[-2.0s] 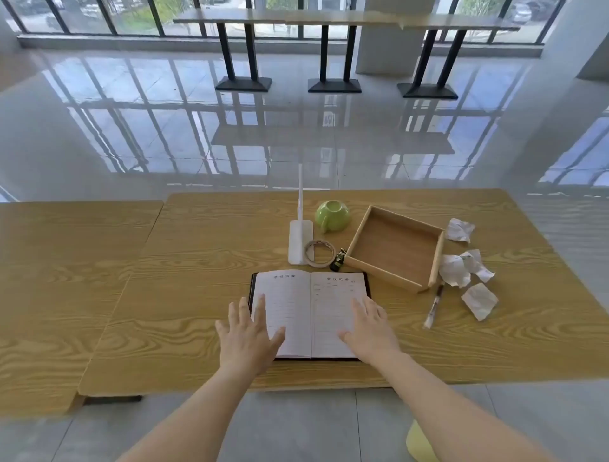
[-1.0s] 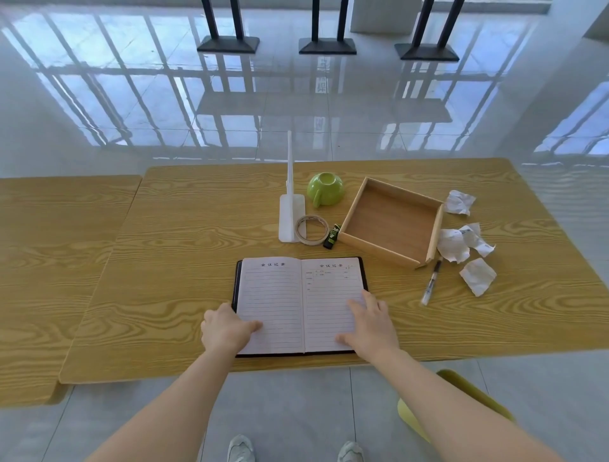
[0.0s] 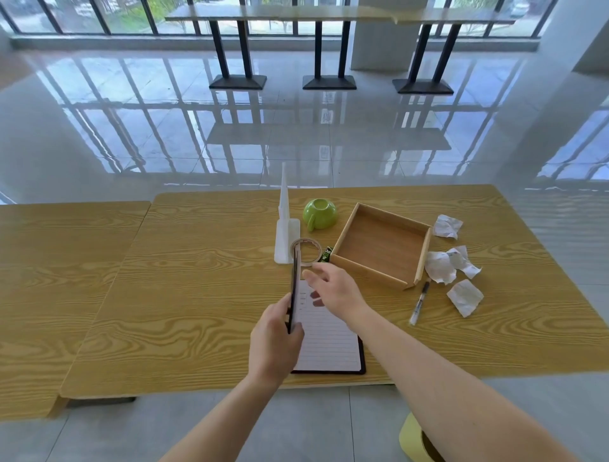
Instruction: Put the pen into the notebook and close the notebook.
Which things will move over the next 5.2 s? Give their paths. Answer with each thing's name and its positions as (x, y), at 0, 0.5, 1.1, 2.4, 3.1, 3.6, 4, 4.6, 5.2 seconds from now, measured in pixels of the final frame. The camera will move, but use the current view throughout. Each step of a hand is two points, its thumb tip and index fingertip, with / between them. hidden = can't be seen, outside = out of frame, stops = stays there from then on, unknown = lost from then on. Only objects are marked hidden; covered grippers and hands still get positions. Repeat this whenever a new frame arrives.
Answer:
black notebook: (319, 324) (324, 316) (327, 321) (330, 323) (331, 322) (337, 323) (316, 320) (311, 320) (330, 320)
pen: (420, 302) (420, 302) (420, 302) (418, 304) (420, 307) (377, 306) (323, 316) (301, 319) hidden
left hand: (298, 322)/(295, 291) (345, 342)/(342, 310) (355, 354)/(358, 338) (372, 325)/(336, 302) (360, 326)/(336, 306) (326, 312)/(336, 306) (279, 311)/(292, 299) (276, 310)/(279, 285) (346, 318)/(337, 294)
right hand: (305, 270)/(313, 263) (337, 289)/(338, 282) (360, 302)/(356, 292) (413, 302)/(425, 308) (417, 315)/(423, 317) (377, 317)/(379, 315) (321, 324)/(324, 324) (310, 325)/(302, 321) (364, 307)/(362, 316)

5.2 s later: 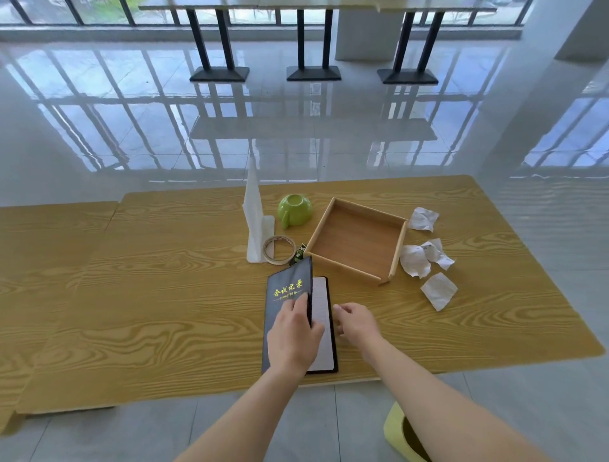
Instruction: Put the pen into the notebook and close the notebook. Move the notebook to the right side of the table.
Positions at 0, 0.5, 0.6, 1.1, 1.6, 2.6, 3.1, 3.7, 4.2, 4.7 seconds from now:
black notebook: (297, 321) (299, 322) (297, 322) (298, 323) (296, 325) (344, 295) (365, 258) (409, 239) (493, 234) (500, 254)
left hand: (314, 318)/(306, 294) (329, 340)/(322, 314) (322, 338)/(318, 315) (294, 333)/(280, 305) (294, 337)/(276, 308) (340, 306)/(322, 274) (360, 268)/(351, 238) (403, 248)/(396, 219) (482, 249)/(472, 223) (496, 274)/(485, 250)
right hand: (336, 305)/(334, 314) (325, 310)/(329, 306) (324, 315)/(327, 310) (316, 323)/(331, 319) (316, 324)/(327, 314) (364, 294)/(371, 286) (385, 267)/(391, 266) (426, 250)/(431, 250) (507, 246)/(508, 243) (515, 266)/(517, 262)

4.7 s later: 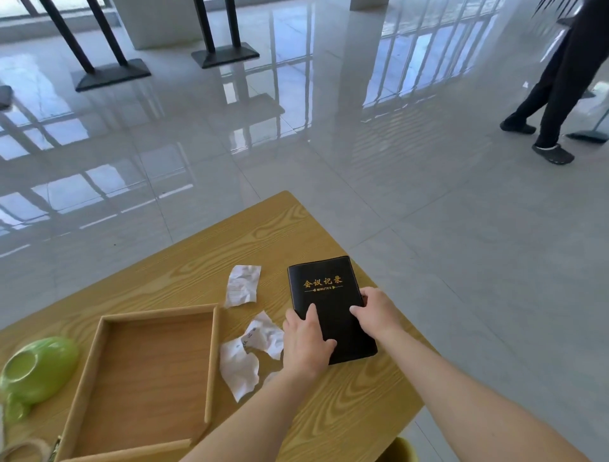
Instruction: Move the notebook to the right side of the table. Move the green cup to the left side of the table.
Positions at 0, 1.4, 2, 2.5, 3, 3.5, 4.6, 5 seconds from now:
black notebook: (330, 309) (315, 286) (308, 265) (304, 254) (303, 252) (306, 253) (302, 257) (302, 257)
left hand: (333, 338)/(315, 306) (333, 322)/(322, 286) (333, 294)/(316, 262) (331, 280)/(311, 253) (331, 279)/(312, 251) (291, 280)/(277, 252) (48, 448)/outside (27, 442)/outside
right hand: (352, 306)/(354, 296) (339, 308)/(326, 284) (336, 282)/(320, 263) (333, 269)/(316, 253) (333, 271)/(317, 253) (317, 273)/(307, 249) (78, 405)/(65, 367) (38, 406)/(33, 369)

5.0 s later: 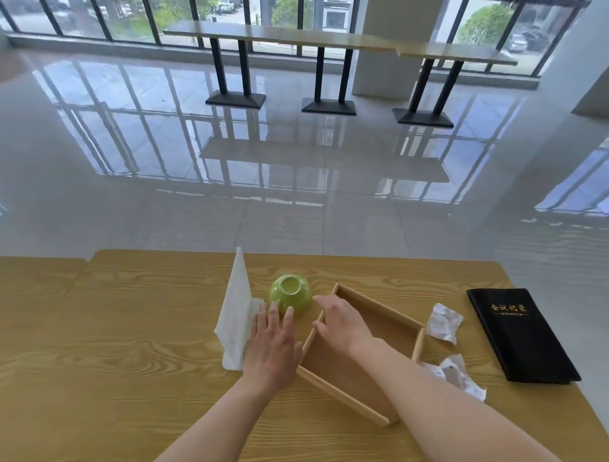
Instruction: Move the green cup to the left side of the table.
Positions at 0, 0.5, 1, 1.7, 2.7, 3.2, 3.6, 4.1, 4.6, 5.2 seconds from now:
green cup: (290, 293) (289, 294) (292, 293) (316, 341) (266, 422) (263, 422) (254, 414) (257, 413) (195, 412) (35, 409)
left hand: (302, 339)/(287, 303) (289, 307)/(278, 290) (285, 297)/(285, 294) (290, 358)/(303, 359) (240, 450)/(240, 428) outside/(231, 444) outside/(211, 443) outside/(47, 435) outside/(14, 443) outside/(2, 455)
right hand: (315, 320)/(315, 295) (304, 310)/(295, 268) (308, 300)/(295, 268) (325, 313)/(311, 308) (277, 388)/(273, 383) (285, 404)/(282, 390) (279, 399)/(282, 394) (244, 449)/(255, 459) (194, 449)/(198, 452) (47, 433)/(49, 433)

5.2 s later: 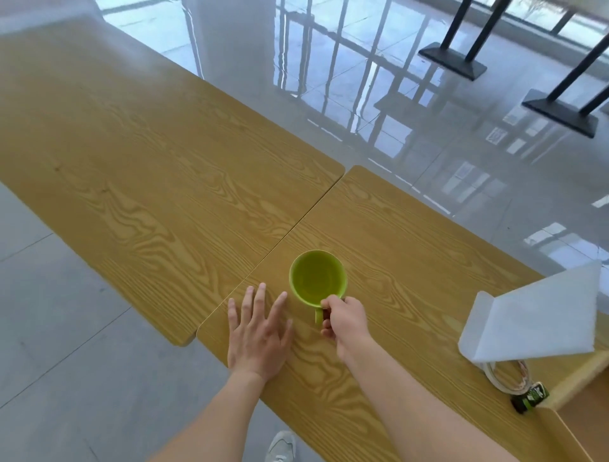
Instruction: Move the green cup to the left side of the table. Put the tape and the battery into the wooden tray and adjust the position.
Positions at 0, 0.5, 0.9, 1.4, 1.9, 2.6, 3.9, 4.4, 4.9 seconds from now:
green cup: (318, 278) (303, 266) (302, 264) (286, 267) (284, 267) (279, 264) stops
wooden tray: (582, 414) (582, 414) (582, 414) (582, 414) (582, 414) (582, 414) (582, 414) (594, 430) (570, 427)
left hand: (290, 319)/(282, 294) (271, 314)/(267, 302) (284, 302)/(276, 299) (261, 315)/(258, 306) (259, 302)/(258, 302) (276, 323)/(273, 293) (526, 392)/(524, 341) (592, 337)/(568, 295) (571, 327)/(577, 295)
right hand: (325, 304)/(324, 305) (299, 288)/(299, 294) (321, 262)/(327, 260) (306, 274)/(307, 269) (303, 277)/(306, 272) (323, 293)/(333, 282) (579, 448)/(586, 435) (574, 441)/(569, 422) outside/(543, 445)

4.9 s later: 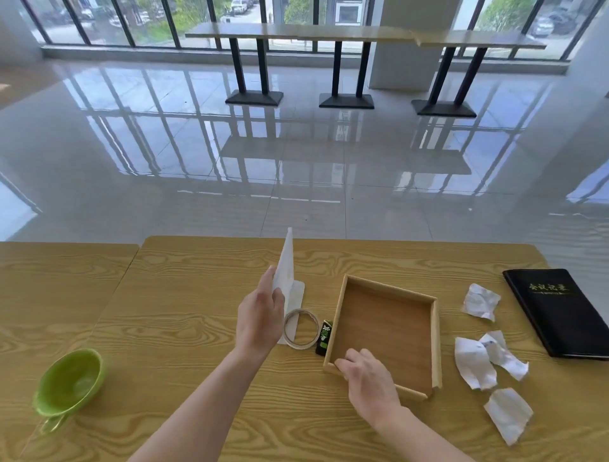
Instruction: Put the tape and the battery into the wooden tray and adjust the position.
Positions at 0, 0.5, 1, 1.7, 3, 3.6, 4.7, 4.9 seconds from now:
white sign stand: (286, 286) (238, 284) (187, 274) (155, 258) (140, 252) (106, 244) (80, 239) (84, 245)
roll of tape: (302, 329) (254, 326) (206, 312) (174, 293) (155, 284) (120, 276) (92, 269) (98, 270)
black and green battery: (324, 338) (280, 333) (235, 318) (209, 300) (202, 293) stops
wooden tray: (384, 335) (347, 325) (305, 310) (273, 291) (246, 299) stops
left hand: (272, 289)/(272, 263) (213, 288)/(218, 266) (159, 278)/(166, 259) (129, 260)/(138, 245) (116, 259)/(118, 244) (88, 254)/(86, 242) (70, 246)/(71, 239) (68, 275)/(54, 267)
right hand: (361, 370)/(342, 372) (315, 359)/(294, 361) (266, 341)/(249, 347) (235, 318)/(221, 324) (131, 214)/(153, 196) (109, 210)/(124, 199) (95, 203)/(120, 200) (142, 226)/(157, 223)

